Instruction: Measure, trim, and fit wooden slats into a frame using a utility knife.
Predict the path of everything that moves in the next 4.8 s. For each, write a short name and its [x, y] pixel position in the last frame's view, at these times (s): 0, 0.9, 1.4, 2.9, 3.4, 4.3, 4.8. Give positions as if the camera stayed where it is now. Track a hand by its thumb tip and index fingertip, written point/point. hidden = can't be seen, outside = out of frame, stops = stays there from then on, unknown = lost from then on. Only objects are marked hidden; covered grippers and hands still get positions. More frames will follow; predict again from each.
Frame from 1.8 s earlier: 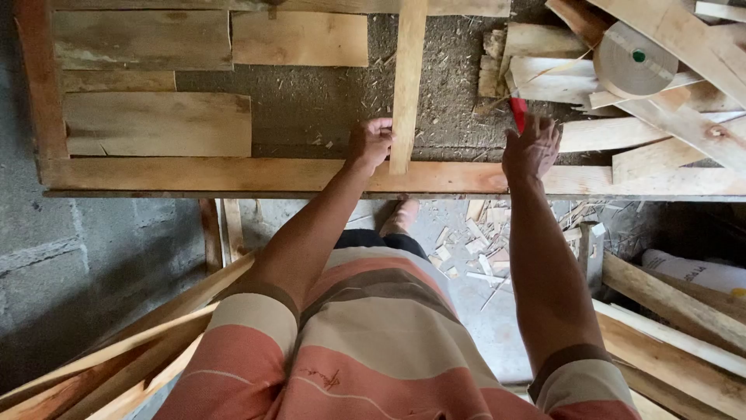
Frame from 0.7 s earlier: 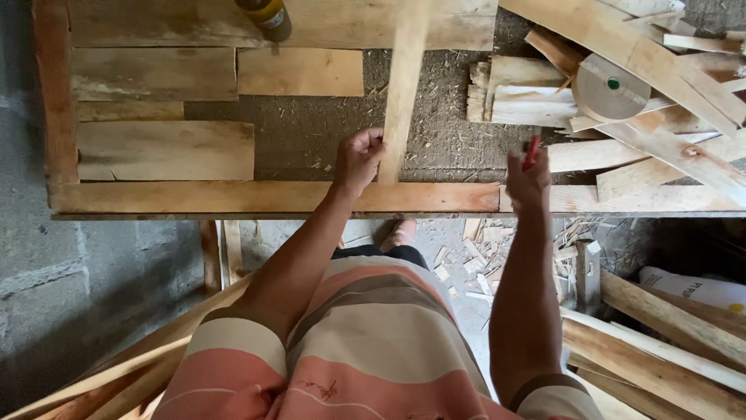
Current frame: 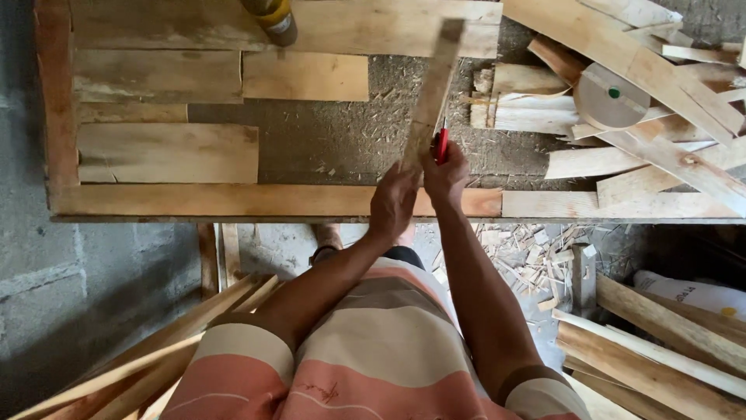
red utility knife: [442, 144] [443, 142] [430, 99] [416, 77] stops
long narrow wooden slat: [430, 103] [394, 123] [392, 103] [384, 97] stops
left hand: [413, 182]/[409, 167] [411, 200]/[418, 166] [408, 189]/[410, 137] [410, 194]/[408, 133] [405, 203]/[409, 140] stops
right hand: [423, 149]/[430, 144] [429, 149]/[441, 144] [433, 106]/[438, 79] [414, 120]/[426, 67] [421, 123]/[424, 73] [422, 109]/[419, 70] [420, 110]/[418, 74]

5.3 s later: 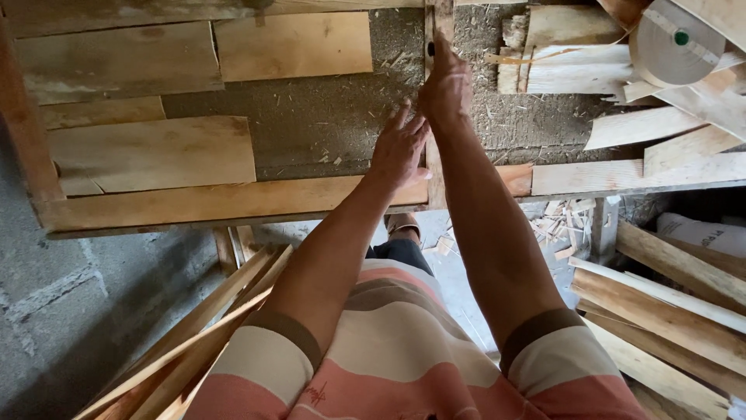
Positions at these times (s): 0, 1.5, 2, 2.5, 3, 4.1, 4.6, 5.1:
red utility knife: [434, 48] [436, 74] [436, 80] [436, 92] [435, 99] [439, 118] [439, 128] [441, 145]
right hand: [446, 81]/[438, 35] [422, 105]/[443, 58] [440, 111]/[441, 66] [435, 119]/[442, 78] [442, 120]/[441, 86] [447, 137]/[443, 106] [446, 147]/[442, 118] [447, 160]/[443, 134]

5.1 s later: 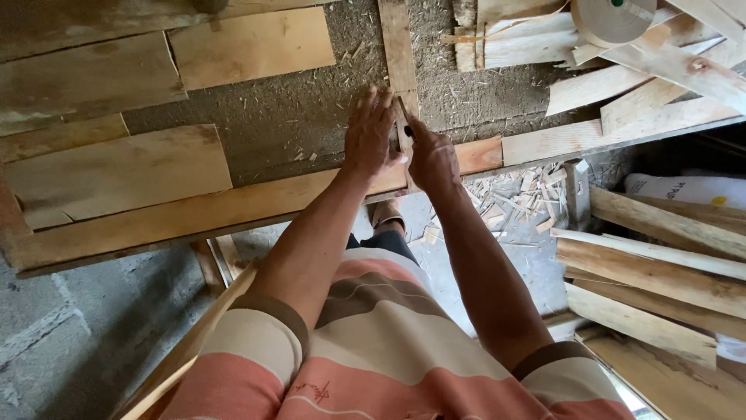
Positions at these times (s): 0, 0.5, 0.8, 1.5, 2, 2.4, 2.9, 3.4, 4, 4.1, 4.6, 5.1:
red utility knife: [409, 128] [412, 145] [407, 151] [408, 176] [411, 191] [413, 206] [433, 218] [446, 124] [498, 103] [513, 99] [481, 79] [473, 99]
long narrow wooden slat: [402, 83] [402, 83] [402, 83] [402, 83] [402, 83] [402, 83] [402, 83] [404, 77] [475, 53] [496, 48] [518, 16] [506, 23]
thin wooden sliver: hidden hidden hidden hidden hidden hidden hidden hidden [406, 69] [409, 63] [321, 90] [286, 144]
left hand: [405, 160]/[391, 92] [404, 163]/[390, 92] [373, 124]/[401, 99] [373, 131]/[399, 104] [373, 131]/[398, 102] [378, 128]/[402, 100] [381, 127]/[403, 98] [409, 124]/[397, 111] [403, 129]/[401, 125] [403, 139]/[401, 135] [378, 143]/[377, 138] [344, 130]/[351, 128]
right hand: [418, 142]/[409, 117] [420, 159]/[413, 134] [415, 167]/[409, 140] [416, 197]/[413, 165] [415, 211]/[415, 183] [417, 229]/[416, 202] [435, 234]/[437, 209] [436, 140]/[450, 131] [468, 126]/[479, 124] [484, 113]/[494, 108] [478, 96]/[495, 61] [375, 133]/[372, 122]

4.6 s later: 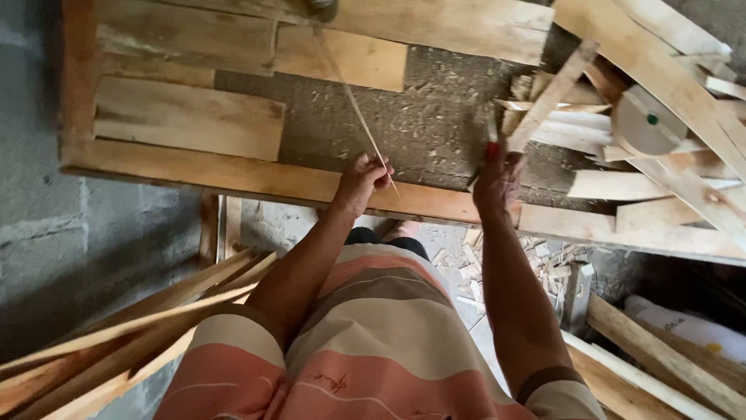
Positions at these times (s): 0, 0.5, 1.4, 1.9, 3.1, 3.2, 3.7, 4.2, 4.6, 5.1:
red utility knife: [492, 149] [480, 164] stops
long narrow wooden slat: [541, 111] [520, 112] stops
thin wooden sliver: [353, 105] [301, 136] [313, 94] [319, 84] [328, 82] stops
left hand: [384, 168]/[385, 164] [359, 145]/[366, 146] [308, 96]/[315, 104] [249, 74]/[259, 63] [265, 72]/[257, 81] [267, 72]/[260, 79] [258, 60]/[269, 53] [265, 63]/[264, 73] [265, 63]/[263, 69] [262, 68]/[269, 69]
right hand: [485, 163]/[508, 139] [382, 156]/[383, 146] [385, 105]/[383, 109] [387, 92]/[386, 98] [390, 90]/[392, 94] [390, 88]/[392, 95] [393, 88]/[396, 95] [398, 87]/[400, 95] [402, 91]/[406, 98] [405, 88]/[405, 95]

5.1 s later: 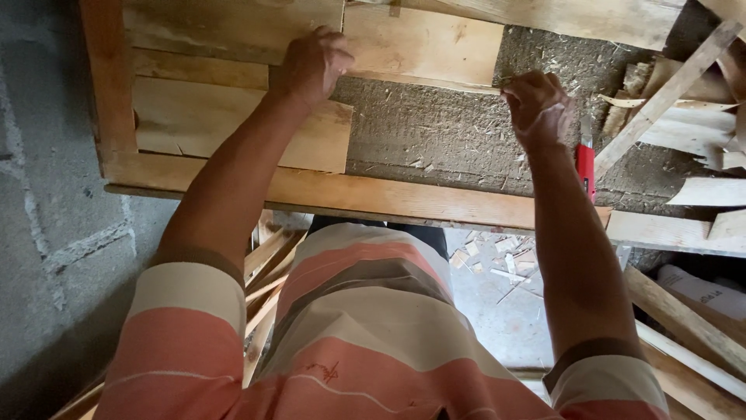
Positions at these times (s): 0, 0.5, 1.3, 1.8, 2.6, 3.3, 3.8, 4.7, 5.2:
red utility knife: [586, 167] [586, 167] [586, 167] [584, 150] [488, 120] [483, 116] [483, 107] [489, 124] [488, 117]
left hand: [338, 65]/[347, 66] [345, 71]/[340, 85] [469, 130]/[478, 83] [473, 133]/[476, 83] [478, 128]/[479, 84] [477, 124]/[481, 84] [477, 125]/[481, 83] [475, 123]/[483, 81] [481, 124]/[484, 81]
right hand: [507, 82]/[506, 90] [506, 102]/[493, 82] [493, 113]/[494, 84] [570, 140]/[599, 149] [487, 131]/[494, 117] [479, 133]/[493, 110] [488, 139]/[491, 108] [485, 137]/[497, 120] [485, 132]/[495, 109]

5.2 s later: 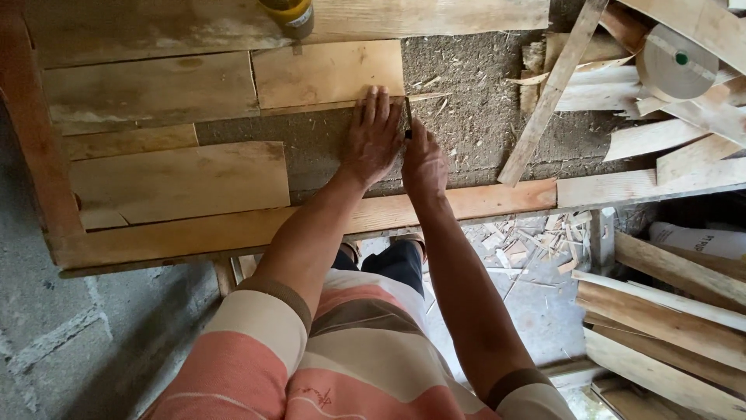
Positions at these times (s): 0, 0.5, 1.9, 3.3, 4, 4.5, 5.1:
red utility knife: [409, 126] [407, 127] [404, 115] [443, 106] [447, 68] [444, 118] [650, 105]
right hand: [412, 140]/[414, 118] [410, 142]/[415, 122] [414, 132]/[411, 121] [442, 117]/[443, 111] [438, 81]/[440, 88] [430, 123]/[431, 121] [631, 103]/[646, 95]

